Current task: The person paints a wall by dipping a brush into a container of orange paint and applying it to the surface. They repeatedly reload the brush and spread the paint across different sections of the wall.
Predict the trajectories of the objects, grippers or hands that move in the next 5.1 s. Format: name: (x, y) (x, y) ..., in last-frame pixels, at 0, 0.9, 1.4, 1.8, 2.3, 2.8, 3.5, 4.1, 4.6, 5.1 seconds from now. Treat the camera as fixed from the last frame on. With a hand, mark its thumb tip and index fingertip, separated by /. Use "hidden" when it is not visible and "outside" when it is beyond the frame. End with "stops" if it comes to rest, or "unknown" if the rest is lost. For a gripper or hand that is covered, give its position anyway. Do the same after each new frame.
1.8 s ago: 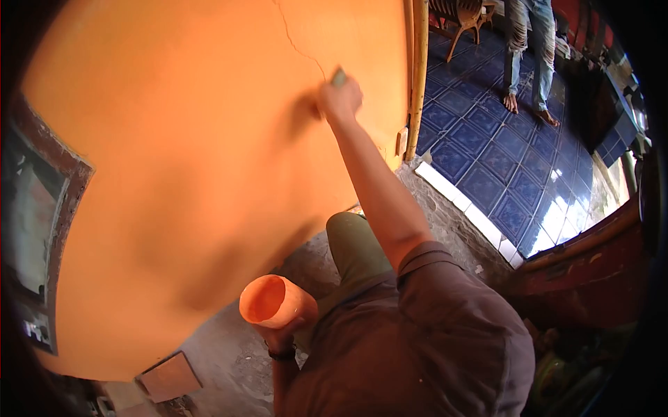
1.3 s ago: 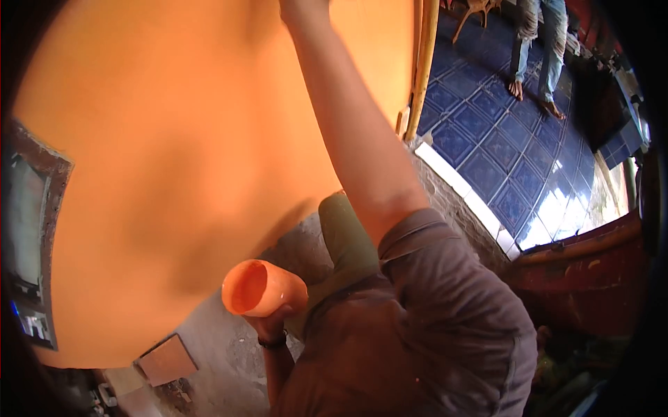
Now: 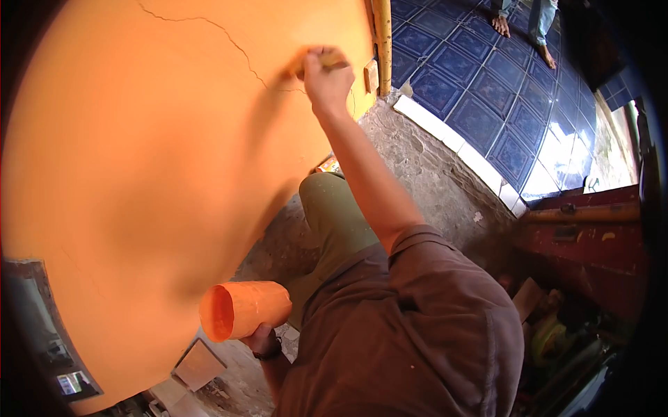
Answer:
wide paintbrush with pale green handle: (319, 64) hidden (359, 132) (285, 136) (180, 242) (216, 311) (218, 318) (197, 307) (219, 258) (183, 115)
orange plastic paint container: (244, 310) (250, 313) (253, 324) (252, 326) (252, 299) (259, 301) (241, 305) (247, 308) (248, 302) (260, 294)
left hand: (259, 322)/(230, 297) (273, 327)/(231, 301) (279, 335)/(233, 316) (279, 331)/(231, 315) (284, 313)/(237, 291) (284, 307)/(236, 292) (272, 315)/(224, 293) (271, 317)/(226, 298) (277, 314)/(232, 292) (275, 298)/(250, 276)

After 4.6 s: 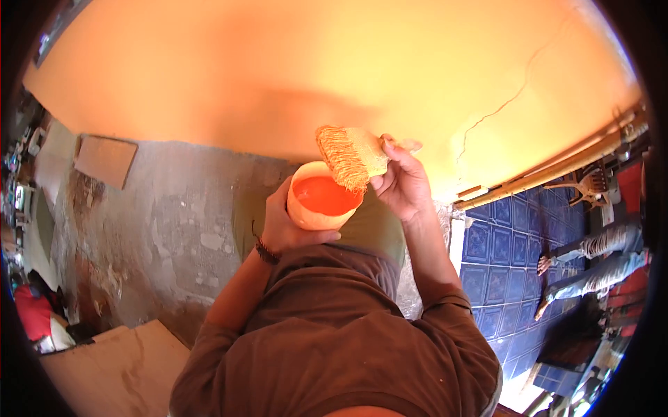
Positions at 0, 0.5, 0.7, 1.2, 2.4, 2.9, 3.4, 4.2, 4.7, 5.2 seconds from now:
wide paintbrush with pale green handle: (371, 152) (491, 102) (443, 133) hidden hidden (449, 149) (471, 143) (517, 131) (477, 103) hidden
orange plastic paint container: (325, 197) (319, 202) (325, 192) hidden hidden (316, 202) (327, 199) (344, 193) (340, 203) (340, 205)
left hand: (337, 233)/(318, 174) (332, 220)/(326, 183) (316, 190)/(329, 181) unknown
right hand: (393, 141)/(383, 133) (487, 112)/(499, 102) (448, 141)/(444, 129) unknown

